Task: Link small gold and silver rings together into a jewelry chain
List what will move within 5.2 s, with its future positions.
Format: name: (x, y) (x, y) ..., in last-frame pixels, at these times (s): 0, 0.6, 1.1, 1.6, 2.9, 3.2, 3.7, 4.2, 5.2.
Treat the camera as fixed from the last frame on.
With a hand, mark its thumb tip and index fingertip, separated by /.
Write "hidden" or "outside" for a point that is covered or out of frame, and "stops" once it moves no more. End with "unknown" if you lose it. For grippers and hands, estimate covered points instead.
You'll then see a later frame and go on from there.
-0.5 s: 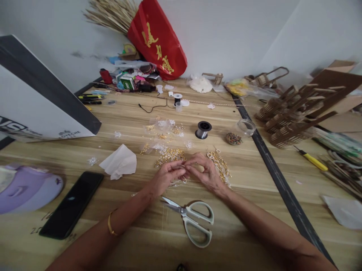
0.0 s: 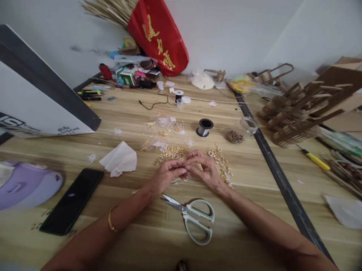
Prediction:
small gold ring chain piece: (183, 165) (177, 159) (172, 156) (168, 152) (169, 152) (173, 155) (172, 155) (172, 154) (185, 161)
left hand: (188, 171)/(189, 170) (177, 160)/(177, 162) (173, 156)/(172, 157) (168, 152)/(168, 153) (170, 153)/(169, 155) (174, 155)/(173, 158) (173, 155)/(173, 158) (172, 155)/(173, 157) (178, 159)/(180, 161)
right hand: (186, 167)/(184, 167) (197, 161)/(194, 163) (196, 163)/(197, 166) (198, 163)/(198, 166) (196, 165)/(195, 168) (195, 167)/(194, 168) (195, 168)/(192, 167) (196, 169)/(196, 171) (197, 166)/(191, 159)

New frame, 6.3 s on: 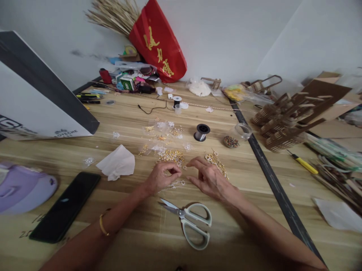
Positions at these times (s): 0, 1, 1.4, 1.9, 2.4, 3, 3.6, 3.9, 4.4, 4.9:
small gold ring chain piece: (183, 169) (182, 174) (180, 171) (180, 172) (183, 169) (178, 174) stops
left hand: (181, 174)/(180, 177) (180, 173)/(179, 177) (179, 170)/(179, 174) (178, 170)/(178, 174) (174, 163)/(174, 167) (170, 161)/(171, 162) (165, 161)/(165, 161) (168, 165)/(171, 163) (166, 162)/(168, 163) (172, 162)/(177, 161)
right hand: (188, 177)/(187, 168) (184, 175)/(183, 177) (181, 177)/(181, 169) (181, 174)/(181, 176) (185, 171)/(184, 174) (182, 180)/(179, 180) stops

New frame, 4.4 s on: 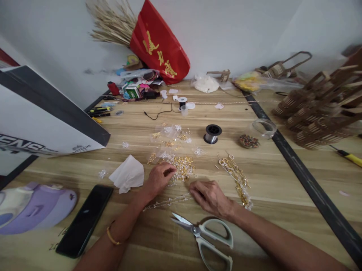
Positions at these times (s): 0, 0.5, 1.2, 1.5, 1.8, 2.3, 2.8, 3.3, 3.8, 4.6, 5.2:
left hand: (174, 171)/(177, 172) (181, 171)/(186, 169) (186, 190)/(189, 172) (177, 177)/(182, 169) (167, 169)/(169, 171) (169, 176)/(170, 177) (168, 171)/(169, 173) (164, 169)/(170, 164) (161, 165)/(168, 158) (166, 158)/(170, 155) (164, 154)/(168, 152)

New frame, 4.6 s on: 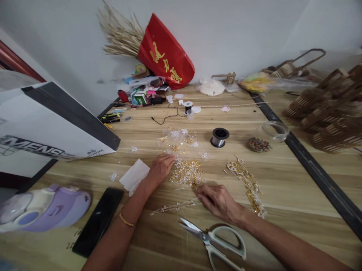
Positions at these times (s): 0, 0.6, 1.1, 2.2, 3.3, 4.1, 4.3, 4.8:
left hand: (174, 162)/(177, 159) (172, 158)/(175, 155) (175, 158)/(176, 154) (193, 192)/(199, 172) (185, 200)/(188, 180) (183, 190)/(189, 178) (181, 188)/(187, 176) (176, 182)/(182, 176)
right hand: (200, 195)/(198, 197) (201, 196)/(198, 197) (200, 196)/(197, 196) (201, 196)/(198, 197) (200, 195)/(198, 196) (203, 187)/(202, 188) (205, 186)/(202, 188) (203, 189)/(199, 187)

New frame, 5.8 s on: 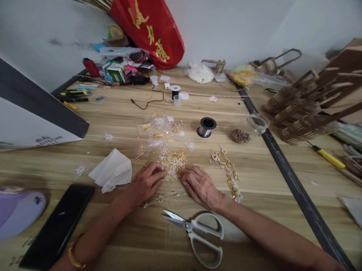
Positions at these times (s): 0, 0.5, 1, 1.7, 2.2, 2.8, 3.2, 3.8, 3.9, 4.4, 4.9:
left hand: (163, 178)/(169, 174) (161, 176)/(168, 171) (167, 186)/(175, 172) (168, 185)/(174, 168) (169, 184)/(174, 167) (167, 185)/(174, 168) (170, 183)/(176, 164) (166, 171)/(172, 164) (167, 166)/(171, 164) (173, 161)/(172, 164) (174, 160)/(174, 164)
right hand: (185, 183)/(180, 182) (185, 185)/(180, 185) (184, 184)/(178, 183) (185, 180)/(180, 179) (185, 179)/(180, 178) (185, 179)/(181, 181) (185, 179)/(181, 180) (187, 179)/(183, 180) (189, 178)/(184, 179) stops

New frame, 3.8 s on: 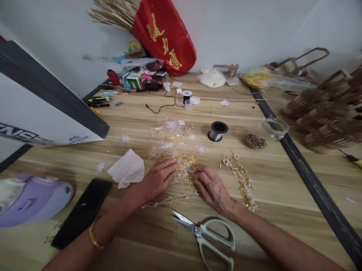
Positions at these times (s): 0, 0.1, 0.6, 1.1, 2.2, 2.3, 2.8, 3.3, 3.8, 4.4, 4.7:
small gold ring chain piece: (192, 176) (193, 176) (195, 175) (196, 175) (195, 176) (195, 175) (198, 166) (194, 164) stops
left hand: (176, 172)/(182, 165) (177, 167)/(181, 165) (183, 163)/(183, 166) (185, 162)/(184, 166) (183, 163)/(183, 165) (183, 162)/(183, 164) (181, 163)/(183, 164) stops
right hand: (197, 182)/(193, 182) (199, 181)/(194, 181) (200, 180)/(197, 181) (200, 180)/(197, 181) (199, 178)/(198, 180) (199, 177)/(198, 179) (199, 165)/(200, 167) (195, 162)/(196, 165) (194, 164)/(195, 167) stops

